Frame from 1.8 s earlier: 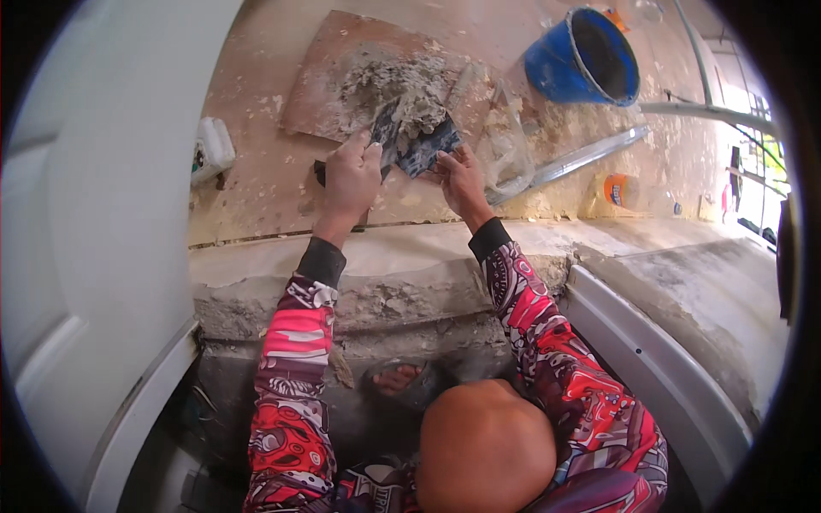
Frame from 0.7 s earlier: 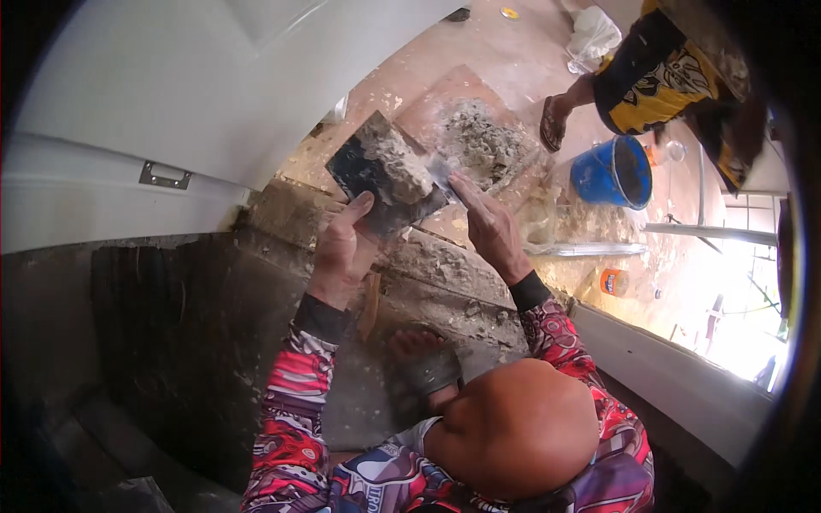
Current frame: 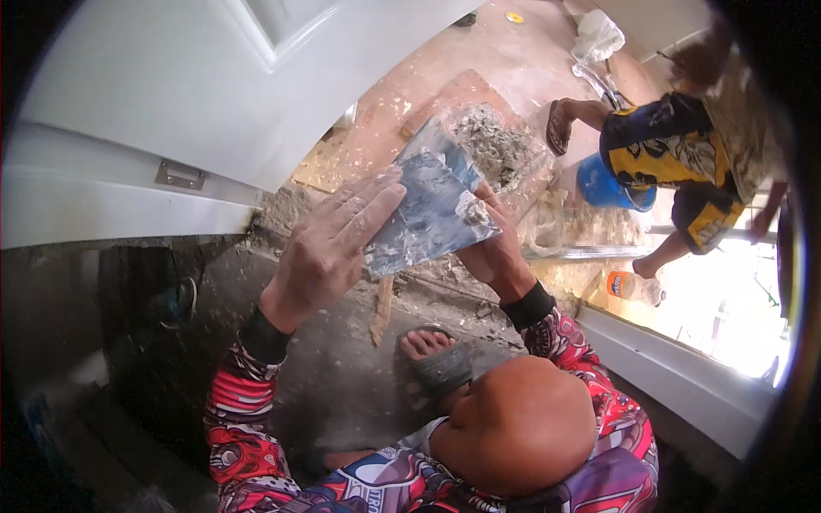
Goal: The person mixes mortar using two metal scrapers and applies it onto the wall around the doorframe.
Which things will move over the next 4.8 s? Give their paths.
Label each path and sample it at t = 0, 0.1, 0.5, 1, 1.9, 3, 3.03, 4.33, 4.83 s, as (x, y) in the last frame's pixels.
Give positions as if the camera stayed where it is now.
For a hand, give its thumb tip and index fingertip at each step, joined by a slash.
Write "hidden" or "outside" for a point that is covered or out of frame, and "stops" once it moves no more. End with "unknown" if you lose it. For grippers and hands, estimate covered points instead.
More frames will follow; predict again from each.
blue metal scraper: (427, 218) (423, 216) (392, 211) (341, 211) (339, 243) (352, 255) (351, 256) (335, 275) (240, 275)
blue metal scraper: (445, 147) (448, 145) (449, 184) (427, 201) (416, 222) (397, 197) (393, 197) (360, 192) (404, 192)
left hand: (359, 230)/(405, 186) (353, 238)/(391, 186) (350, 248)/(364, 191) (320, 249)/(320, 221) (318, 227)/(331, 233) (327, 288)/(335, 257) (327, 289)/(337, 258) (321, 281)/(331, 271) (253, 300)/(254, 297)
right hand: (458, 198)/(457, 178) (459, 200)/(458, 178) (466, 210)/(462, 185) (463, 208)/(462, 193) (446, 221)/(444, 210) (427, 196)/(423, 188) (425, 196)/(419, 188) (392, 202)/(384, 197) (429, 187)/(410, 170)

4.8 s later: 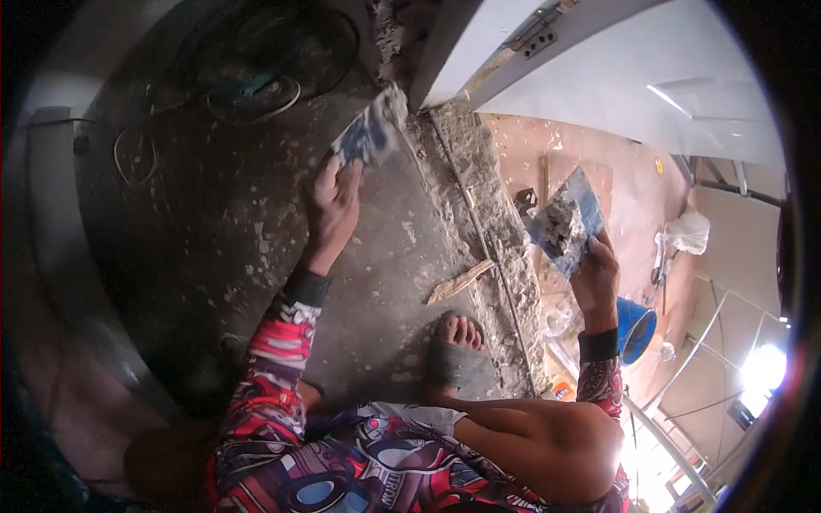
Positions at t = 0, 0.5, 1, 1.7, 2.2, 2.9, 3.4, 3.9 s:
blue metal scraper: (368, 132) (398, 92) (414, 99) (400, 69) (431, 85) (416, 65) (431, 89) (394, 131)
blue metal scraper: (567, 222) (575, 228) (578, 227) (584, 228) (577, 225) (582, 232) (569, 229) (570, 231)
left hand: (356, 168)/(357, 165) (398, 130)/(397, 127) (432, 123)/(423, 106) (415, 109)/(421, 119) (443, 116)/(442, 128) (438, 95)/(441, 110) (429, 133)/(433, 127) (387, 140)/(387, 133)
right hand: (590, 240)/(583, 214) (596, 247)/(588, 218) (600, 246)/(591, 217) (605, 249)/(598, 220) (601, 247)/(593, 217) (603, 255)/(598, 224) (594, 252)/(589, 220) (593, 253)/(590, 225)

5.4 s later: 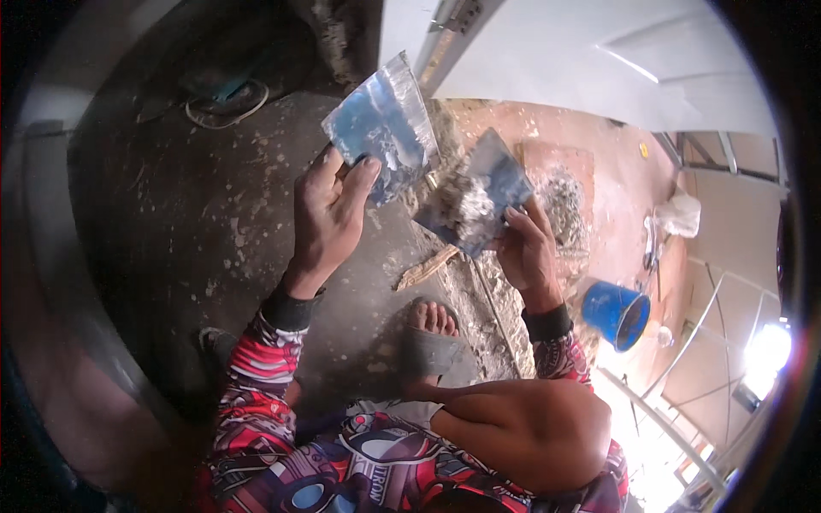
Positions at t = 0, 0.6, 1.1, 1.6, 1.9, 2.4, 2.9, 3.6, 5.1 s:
blue metal scraper: (381, 131) (421, 213) (474, 211) (479, 191) (490, 191) (468, 191) (449, 196) (396, 177) (377, 67)
blue metal scraper: (475, 194) (512, 169) (507, 172) (508, 164) (511, 163) (508, 170) (507, 165) (519, 183) (530, 221)
left hand: (375, 163)/(376, 155) (398, 229)/(413, 210) (424, 228)/(458, 207) (430, 216)/(474, 181) (452, 217)/(476, 191) (454, 190)/(450, 184) (442, 183)/(452, 185) (371, 179)/(379, 161) (389, 95)/(391, 81)
right hand: (510, 211)/(505, 194) (545, 191)/(542, 175) (533, 190)/(529, 173) (537, 181)/(529, 166) (531, 180)/(523, 164) (521, 177)/(513, 167) (521, 174)/(513, 166) (548, 197)/(540, 177) (557, 232)/(542, 204)

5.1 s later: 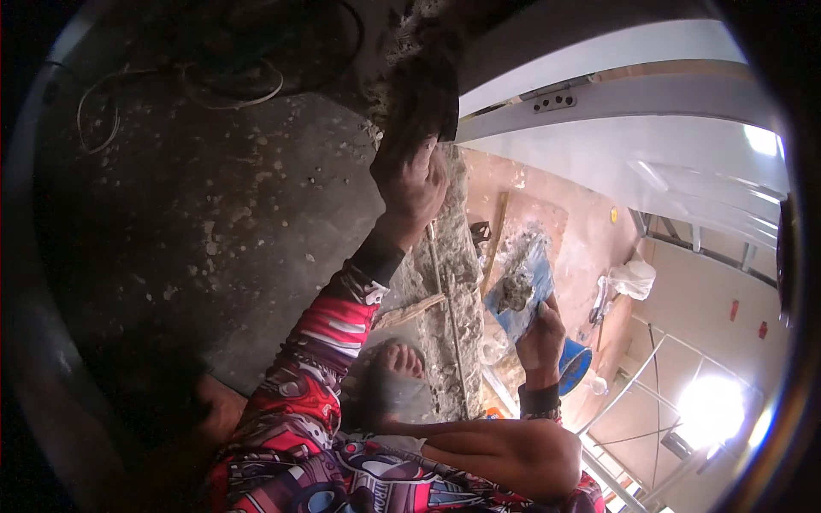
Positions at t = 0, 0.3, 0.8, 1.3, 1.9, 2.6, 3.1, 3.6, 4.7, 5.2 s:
blue metal scraper: (427, 100) (400, 101) (447, 77) (415, 104) (365, 149) (390, 134) (416, 108) (395, 81) (455, 232) (486, 214)
blue metal scraper: (520, 289) (524, 287) (523, 291) (524, 289) (526, 292) (518, 287) (521, 285) (513, 286) (508, 270) (508, 260)
left hand: (429, 135)/(438, 122) (407, 148)/(411, 143) (446, 123)/(449, 117) (411, 152)/(413, 145) (355, 166)/(356, 157) (383, 133)/(384, 132) (407, 101)/(418, 80) (365, 102)/(382, 61) (402, 220)/(461, 205) (450, 256)/(432, 263)
right hand: (543, 306)/(532, 274) (547, 308)/(539, 274) (546, 312)/(539, 279) (547, 308)/(539, 274) (549, 314)/(543, 281) (540, 310)/(534, 276) (540, 304)/(535, 273) (534, 304)/(530, 268) (525, 292)/(531, 269) (526, 280)/(529, 262)

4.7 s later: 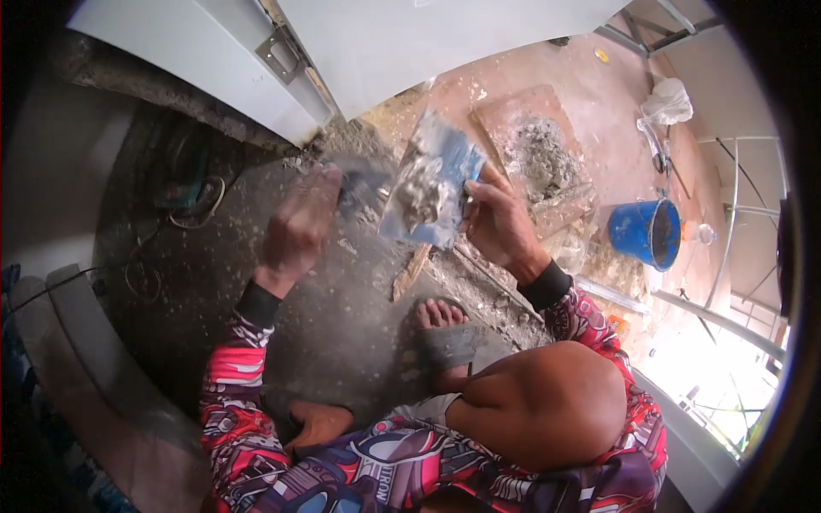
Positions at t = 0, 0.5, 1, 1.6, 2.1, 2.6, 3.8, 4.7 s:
blue metal scraper: (359, 187) (356, 158) (349, 160) (373, 204) (395, 192) (371, 137) (390, 192) (407, 176)
blue metal scraper: (432, 181) (435, 171) (441, 181) (464, 141) (445, 162) (442, 180) (432, 179) (448, 167)
left hand: (316, 209)/(337, 168) (350, 209)/(341, 223) (339, 187)/(335, 211) (361, 234)/(364, 227) (384, 212)/(387, 202) (347, 184)/(349, 159) (378, 217)/(380, 215) (367, 221)/(383, 171)
right hand: (467, 187)/(458, 163) (467, 176)/(462, 158) (477, 179)/(470, 168) (503, 154)/(498, 134) (468, 202)/(459, 169) (477, 190)/(471, 166) (469, 213)/(460, 168) (473, 181)/(478, 173)

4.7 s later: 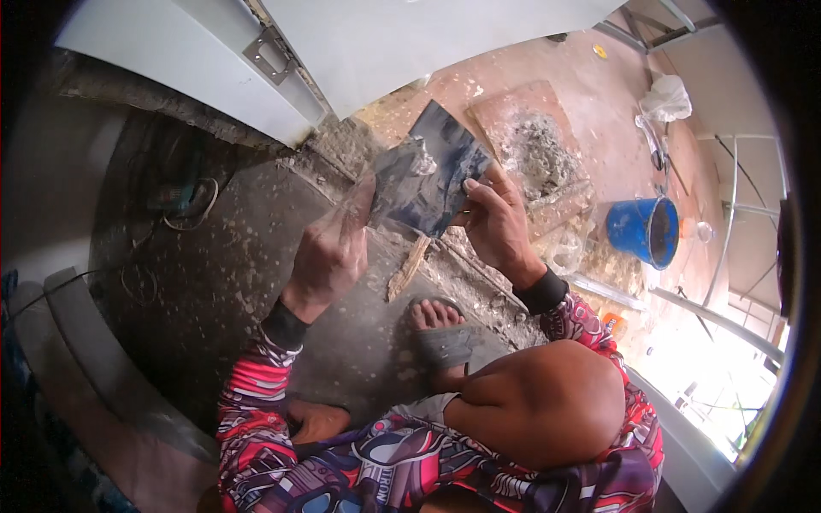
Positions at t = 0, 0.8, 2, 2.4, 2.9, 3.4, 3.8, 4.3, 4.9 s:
blue metal scraper: (398, 177) (371, 222) (358, 218) (310, 181) (301, 171) (264, 159) (215, 155) (64, 220) (362, 220)
blue metal scraper: (440, 167) (445, 165) (472, 153) (476, 162) (465, 175) (470, 176) (459, 180) (459, 175) (438, 193)
left hand: (357, 224)/(371, 173) (369, 238)/(371, 230) (351, 229)/(355, 219) (306, 191)/(310, 192) (298, 173)/(300, 178) (259, 159)/(268, 169) (205, 158)/(205, 144) (33, 198)/(25, 154) (357, 251)/(353, 225)
right hand: (466, 180)/(471, 172) (483, 170)/(478, 155) (495, 166)/(478, 147) (483, 194)/(473, 178) (489, 185)/(474, 165) (500, 186)/(483, 165) (493, 186)/(473, 164) (497, 185)/(476, 162) (460, 201)/(445, 177)

